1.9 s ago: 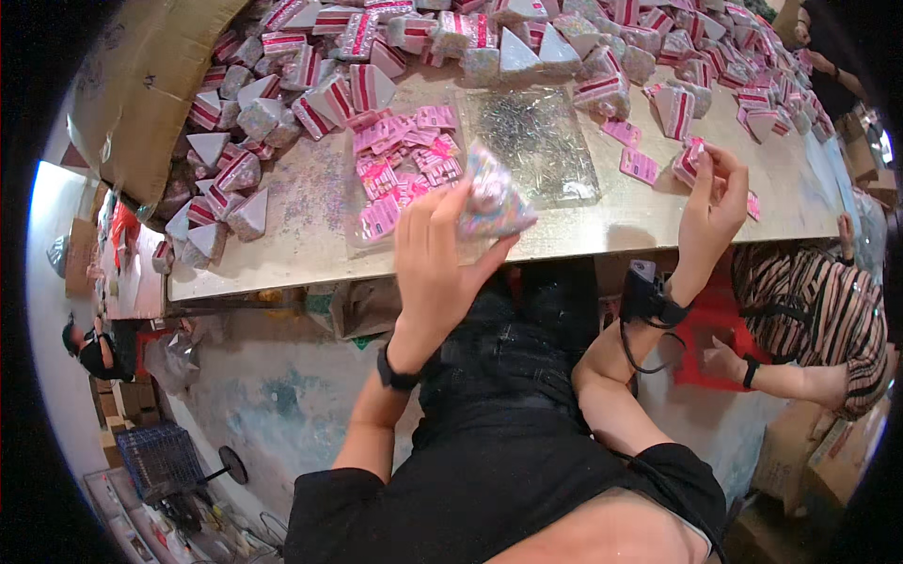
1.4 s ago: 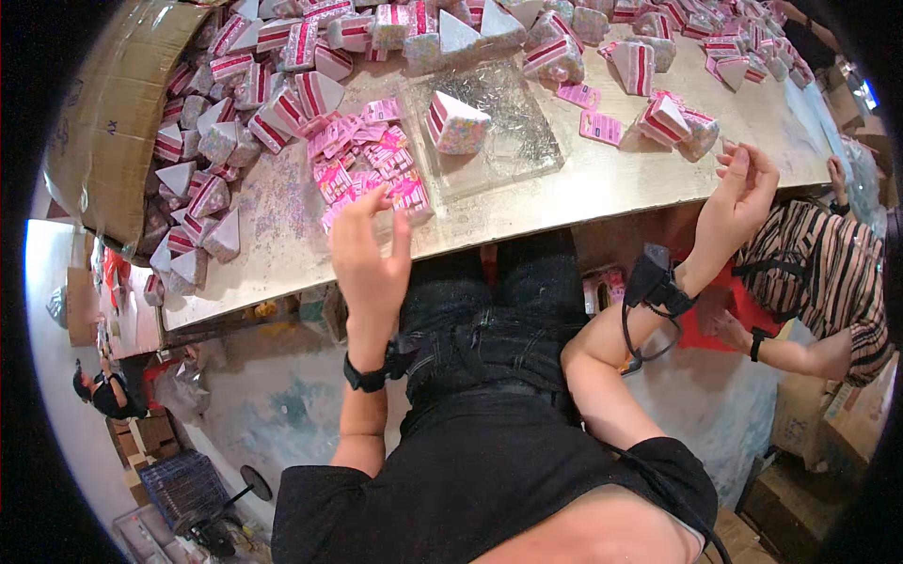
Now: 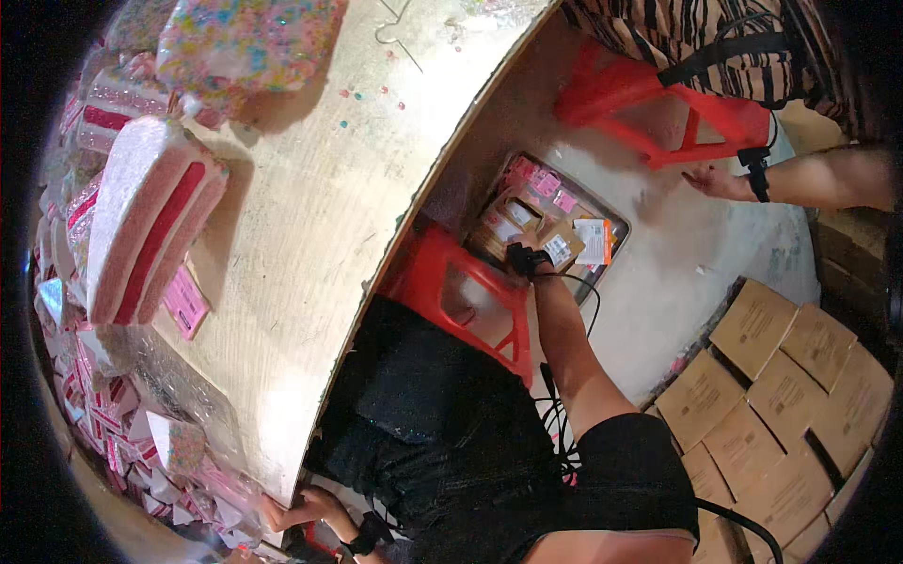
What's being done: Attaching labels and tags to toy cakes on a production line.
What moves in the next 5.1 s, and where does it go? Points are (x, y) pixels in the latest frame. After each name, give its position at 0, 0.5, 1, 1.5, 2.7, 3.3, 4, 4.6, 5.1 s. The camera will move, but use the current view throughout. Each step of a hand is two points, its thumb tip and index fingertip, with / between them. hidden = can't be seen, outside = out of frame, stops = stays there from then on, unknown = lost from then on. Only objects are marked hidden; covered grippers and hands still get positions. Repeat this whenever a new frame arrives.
small brown cardboard box: (509, 221) (531, 201) (518, 205) (521, 250) hidden (511, 244) stops
left hand: (285, 481)/(262, 493) (294, 470)/(263, 478) (295, 455)/(268, 463) (294, 427)/(262, 438) (279, 430)/(248, 444) (278, 436)/(246, 444) (302, 429)/(270, 442) (307, 484)/(273, 487) (216, 451)/(202, 447)
right hand: (516, 237)/(521, 225) (535, 215)/(541, 211) (518, 220)/(515, 221) (540, 229)/(536, 222) (622, 220)/(617, 203) (613, 243)/(611, 231) (491, 287)/(483, 276) (421, 324)/(414, 323) (257, 386)/(236, 387)

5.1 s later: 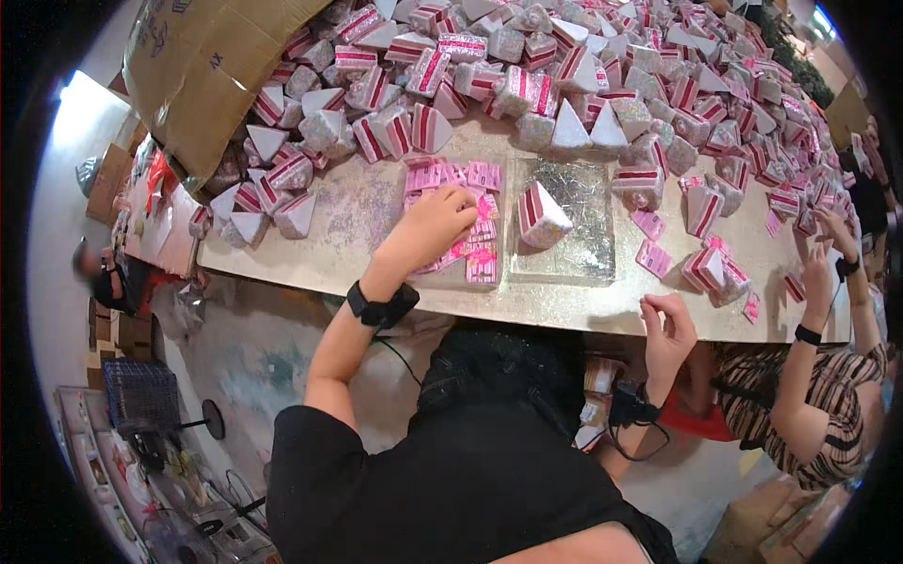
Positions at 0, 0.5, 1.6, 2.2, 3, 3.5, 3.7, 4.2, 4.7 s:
pink paper tag: hidden (510, 266) (513, 319) hidden hidden (593, 345) (588, 341) hidden hidden
thin metal hook: hidden (556, 276) (510, 285) (539, 302) (584, 284) (580, 289) (574, 286) (577, 282) (594, 260)
left hand: (466, 230)/(471, 216) (514, 245)/(509, 243) (510, 291)/(510, 273) (525, 307)/(529, 293) (572, 268)/(570, 242) (557, 295)/(572, 279) (563, 291)/(566, 281) (570, 280)/(569, 277) (558, 235)/(535, 202)
right hand: (642, 306)/(648, 300) (557, 281)/(565, 274) (524, 288)/(517, 283) (543, 320)/(541, 314) (586, 295)/(590, 281) (575, 302)/(578, 295) (573, 300)/(576, 288) (579, 294)/(583, 280) (594, 267)/(600, 258)

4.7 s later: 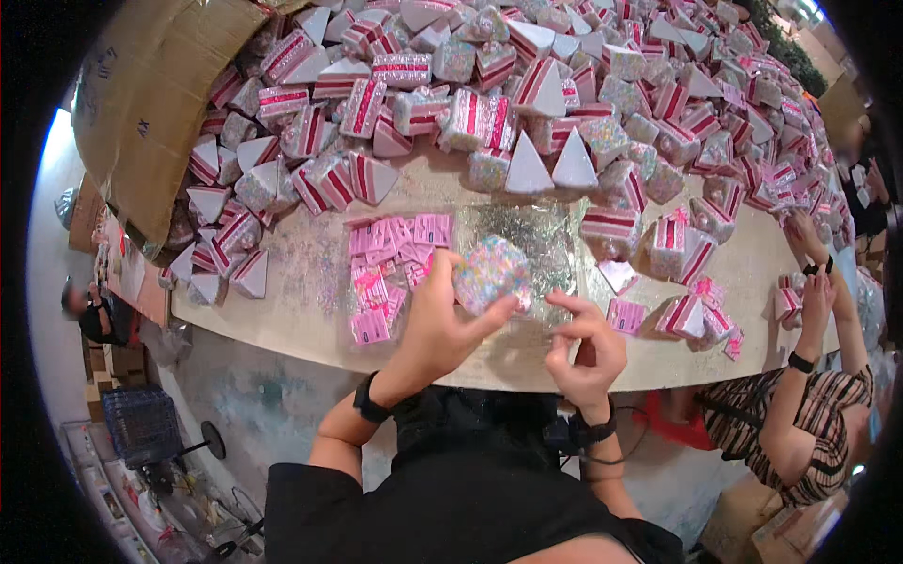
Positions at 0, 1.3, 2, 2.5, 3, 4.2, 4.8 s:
toy cake slice with sprinkles: (491, 275) (468, 274) (492, 292) (494, 284) (504, 322) hidden hidden
thin metal hook: (550, 330) (512, 308) (528, 308) (534, 318) (539, 359) hidden hidden
left hand: (510, 303)/(483, 266) (489, 297)/(453, 269) (513, 295)/(466, 290) (516, 297)/(470, 280) (527, 350)/(490, 305) (474, 304)/(475, 283) (345, 182)/(352, 146)
right hand: (551, 335)/(557, 329) (513, 312)/(521, 306) (532, 321)/(539, 317) (543, 331)/(543, 315) (541, 358)/(546, 354) (514, 267)/(514, 248) (567, 333)/(576, 339)

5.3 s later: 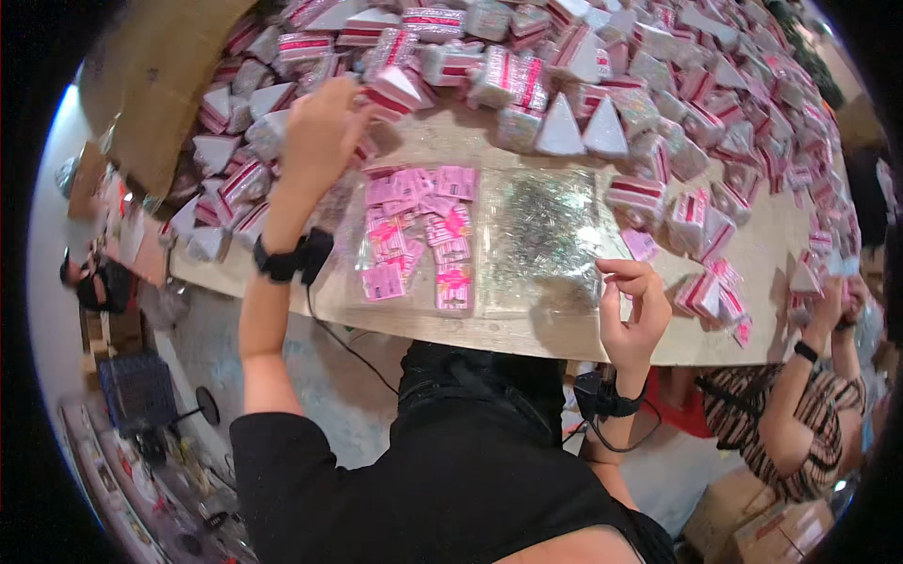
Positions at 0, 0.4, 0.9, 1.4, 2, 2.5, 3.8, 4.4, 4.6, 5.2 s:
toy cake slice with sprinkles: (394, 93) (557, 276) (565, 271) (565, 271) (565, 271) (565, 271) (565, 271) (565, 271) (568, 270) (560, 274)
pink paper tag: (382, 281) (382, 281) (382, 281) (382, 281) (375, 277) (451, 317) (547, 345) hidden hidden hidden
thin metal hook: (598, 265) (643, 322) hidden hidden hidden (530, 309) (555, 342) (579, 296) (572, 293) (578, 302)
left hand: (375, 112)/(361, 96) (507, 279)/(524, 300) (526, 317)/(530, 335) (418, 267)/(416, 250) (384, 287)/(381, 253) (453, 324)/(462, 302) (540, 349)/(548, 335) (553, 294)/(560, 238) (548, 301)/(560, 243) (547, 309)/(564, 254)
right hand: (610, 285)/(620, 292) (643, 329)/(649, 331) (631, 305)/(641, 295) (630, 321)/(634, 319) (644, 302)/(647, 303) (532, 318)/(541, 315) (564, 354)/(560, 338) (580, 306)/(585, 299) (575, 299)/(579, 294) (581, 307)/(586, 302)

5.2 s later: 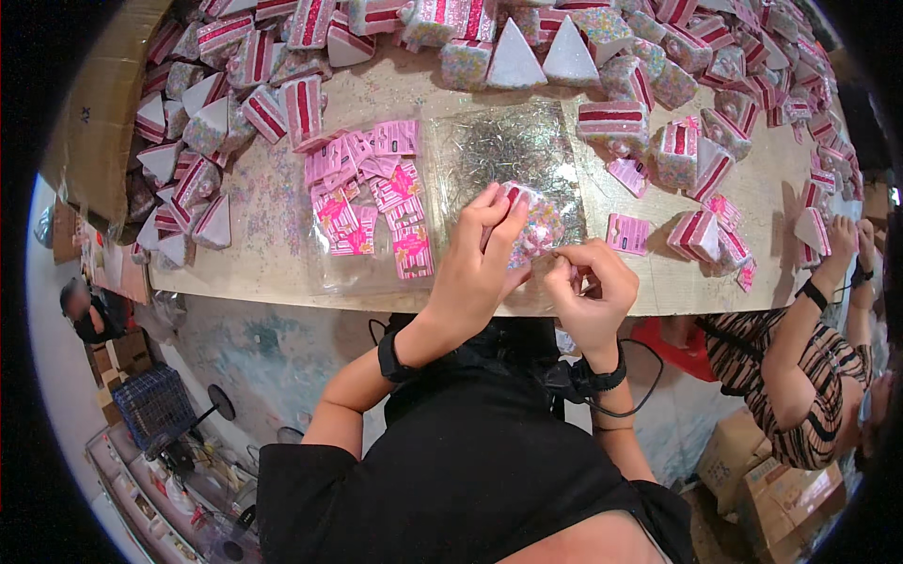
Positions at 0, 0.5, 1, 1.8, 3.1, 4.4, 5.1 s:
toy cake slice with sprinkles: (528, 223) (514, 226) (519, 240) (530, 235) hidden hidden hidden
left hand: (520, 263)/(527, 201) (510, 266)/(525, 219) (520, 281)/(531, 230) (524, 281)/(535, 234) (441, 274)/(436, 247) (438, 267)/(436, 250) (431, 273)/(435, 250)
right hand: (556, 259)/(560, 253) (553, 262)/(554, 262) (562, 254)/(568, 255) (549, 271)/(572, 282) (678, 317)/(700, 248) unknown

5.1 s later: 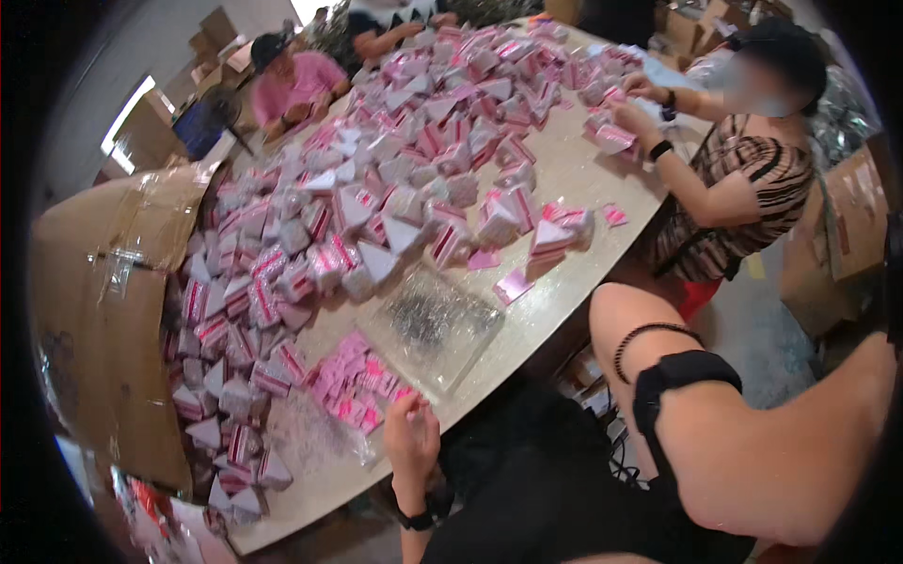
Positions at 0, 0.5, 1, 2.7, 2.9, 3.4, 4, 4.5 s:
toy cake slice with sprinkles: (268, 383) (268, 383) (243, 349) (455, 342) (459, 351) (459, 356) (462, 364) (464, 364)
left hand: (424, 410)/(412, 392) (259, 406)/(238, 389) (280, 385)/(259, 364) (467, 371)/(451, 374) (480, 379)/(466, 382) (470, 385)/(458, 390) (471, 393)/(460, 397) (472, 393)/(460, 397)

